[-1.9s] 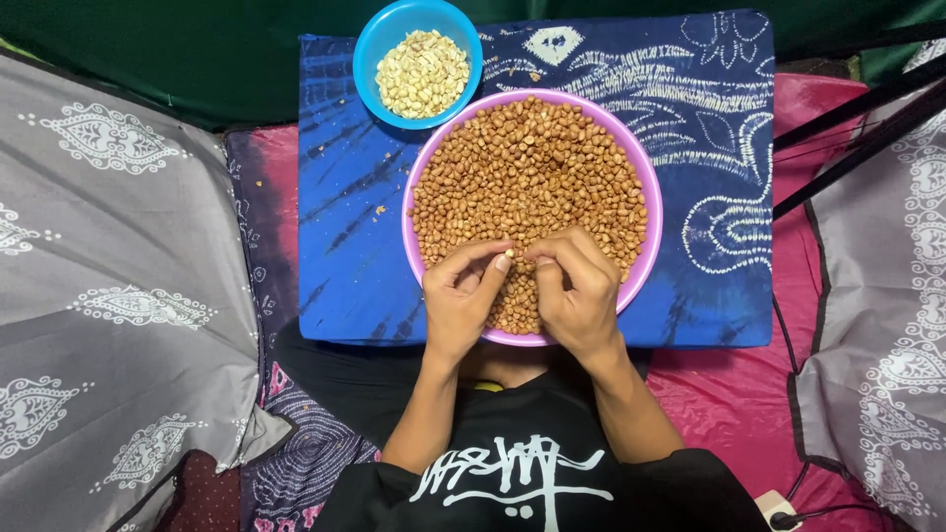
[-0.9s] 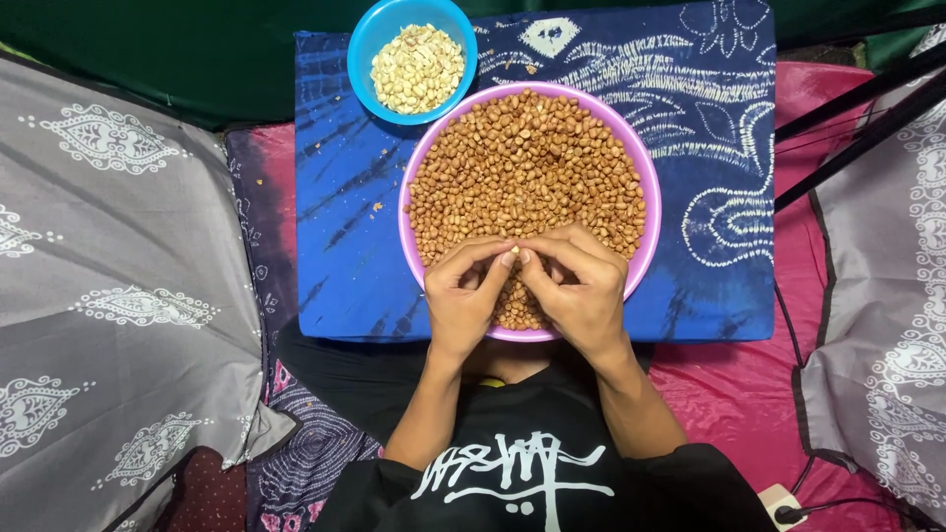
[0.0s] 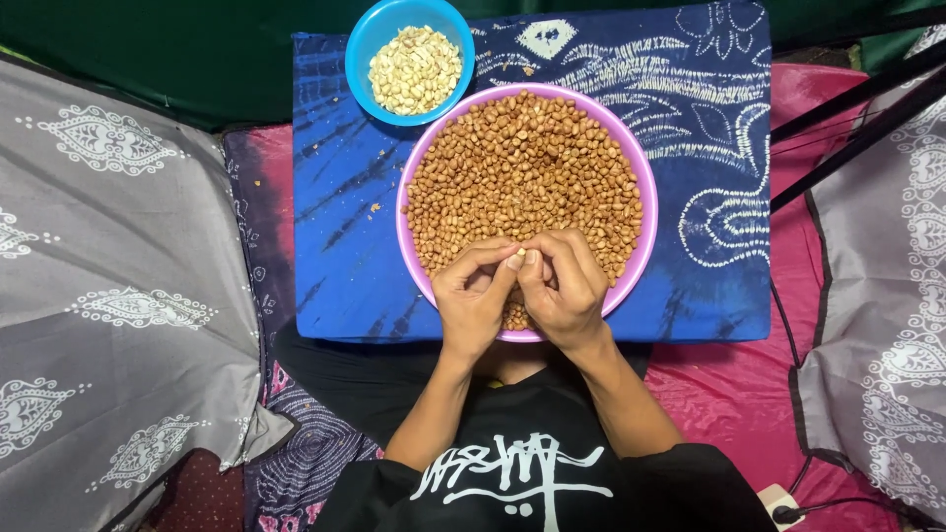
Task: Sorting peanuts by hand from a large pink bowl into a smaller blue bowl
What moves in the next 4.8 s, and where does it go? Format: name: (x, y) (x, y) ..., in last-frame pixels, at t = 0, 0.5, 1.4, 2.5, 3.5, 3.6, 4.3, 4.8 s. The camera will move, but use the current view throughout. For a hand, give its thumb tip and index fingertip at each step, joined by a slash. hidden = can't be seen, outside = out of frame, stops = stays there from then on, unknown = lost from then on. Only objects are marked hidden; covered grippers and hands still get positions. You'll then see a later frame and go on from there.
left hand: (521, 258)/(520, 248) (513, 262)/(516, 248) (517, 259)/(520, 253) (505, 259)/(501, 247) (507, 259)/(501, 245) (508, 259)/(504, 245) (506, 259)/(508, 251) (508, 262)/(510, 256)
right hand: (534, 244)/(522, 243) (554, 235)/(534, 257) (530, 251)/(523, 253) (514, 256)/(513, 249) (521, 257)/(515, 256) stops

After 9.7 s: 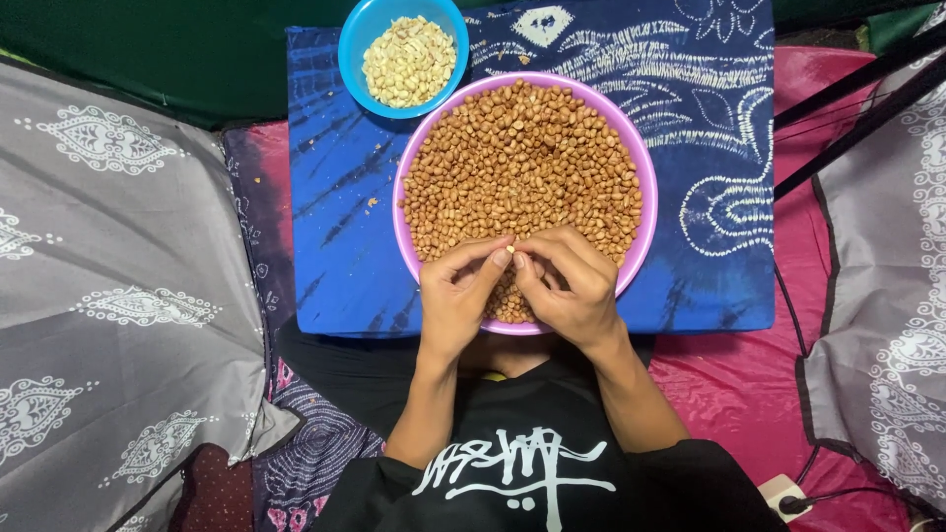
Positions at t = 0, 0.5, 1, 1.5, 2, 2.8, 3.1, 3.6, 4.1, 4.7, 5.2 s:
pale peeled peanut: (510, 250) (511, 256) (516, 259) (515, 259) (508, 252) (474, 206) (470, 175) (472, 172) hidden hidden hidden
left hand: (508, 257)/(512, 241) (508, 261)/(513, 249) (512, 266)/(517, 253) (513, 263)/(516, 251) (503, 257)/(510, 243) (476, 215)/(476, 206) (467, 193)/(469, 170) (465, 206)/(469, 170) (468, 250)/(474, 235) (524, 221)/(482, 166) (501, 215)/(510, 156)
right hand: (518, 251)/(516, 247) (517, 253)/(515, 258) (529, 247)/(519, 253) (520, 252)/(520, 257) (550, 228)/(564, 263) (482, 208)/(473, 201) (478, 176)/(473, 174) (482, 176)/(481, 178) (571, 208)/(563, 208) (529, 246)/(549, 163) (540, 214)/(536, 160)

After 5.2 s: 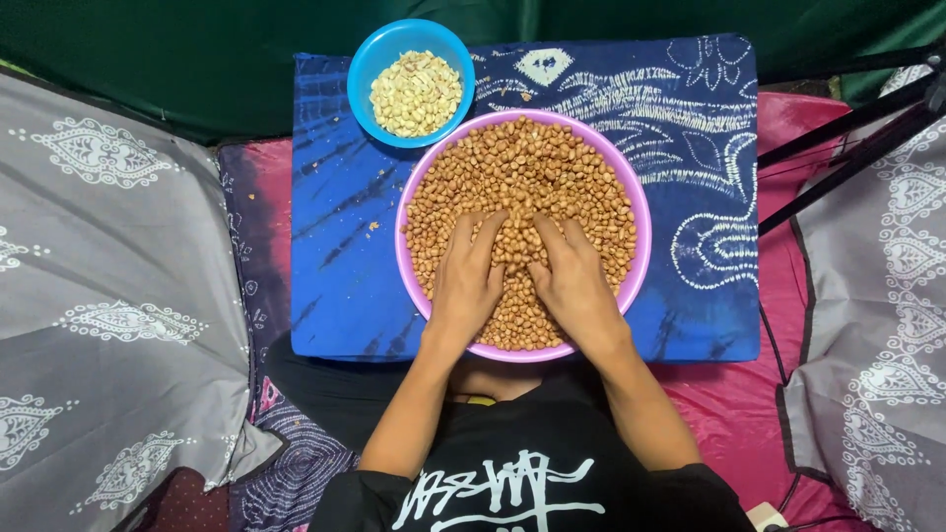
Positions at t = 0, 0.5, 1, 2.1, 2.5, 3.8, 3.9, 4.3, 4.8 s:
left hand: (496, 266)/(507, 212) (474, 245)/(468, 208) (477, 235)/(483, 194) (487, 249)/(507, 224) (490, 260)/(498, 231) (498, 249)/(502, 239) (496, 249)/(498, 242) stops
right hand: (534, 266)/(532, 215) (590, 227)/(591, 197) (567, 236)/(559, 197) (554, 242)/(522, 221) (580, 239)/(547, 196) (540, 246)/(522, 231) (549, 243)/(530, 228) (509, 251)/(507, 238) (540, 243)/(539, 237)

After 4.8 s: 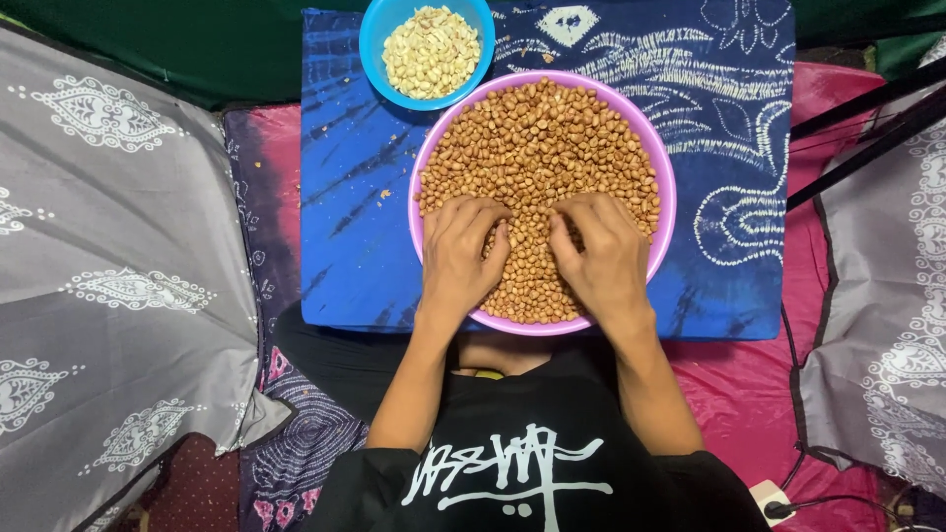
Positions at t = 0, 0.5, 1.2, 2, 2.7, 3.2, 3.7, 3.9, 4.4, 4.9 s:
left hand: (506, 226)/(511, 216) (508, 216)/(506, 199) (512, 214)/(509, 206) (508, 213)/(508, 210) (511, 217)/(510, 208) (507, 226)/(505, 217) (509, 225)/(508, 216) (516, 220)/(515, 204) (542, 245)/(541, 231) (529, 252)/(533, 236)
right hand: (557, 216)/(556, 210) (554, 219)/(544, 212) (546, 221)/(544, 217) (519, 218)/(517, 205) (537, 220)/(530, 209) (540, 230)/(534, 214) (532, 225)/(533, 217) (543, 219)/(536, 207) (551, 242)/(536, 239) (544, 252)/(539, 247)

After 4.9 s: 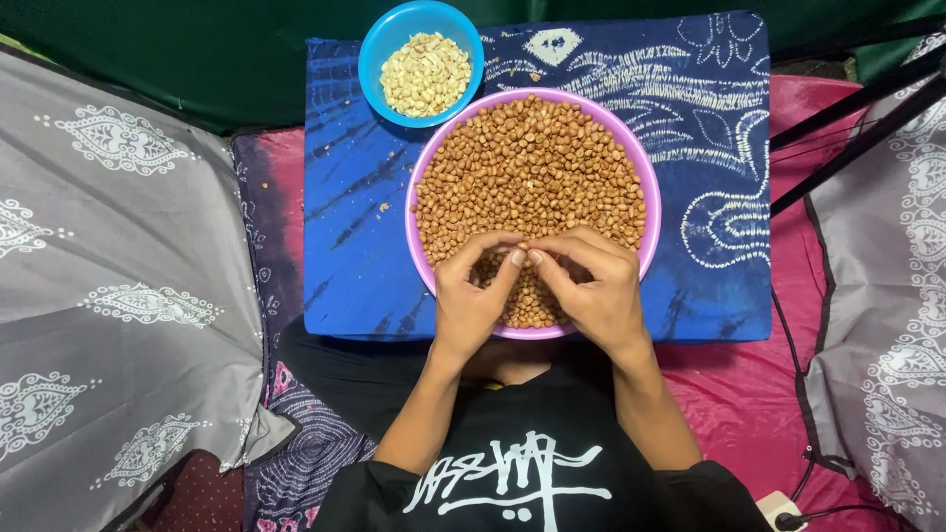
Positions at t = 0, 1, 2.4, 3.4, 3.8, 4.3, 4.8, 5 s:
right hand: (535, 255)/(529, 250) (538, 252)/(533, 253) (535, 253)/(530, 258) (549, 239)/(546, 259) (547, 234)/(540, 234) (537, 246)/(527, 242) (546, 246)/(538, 241) (538, 249)/(534, 247)

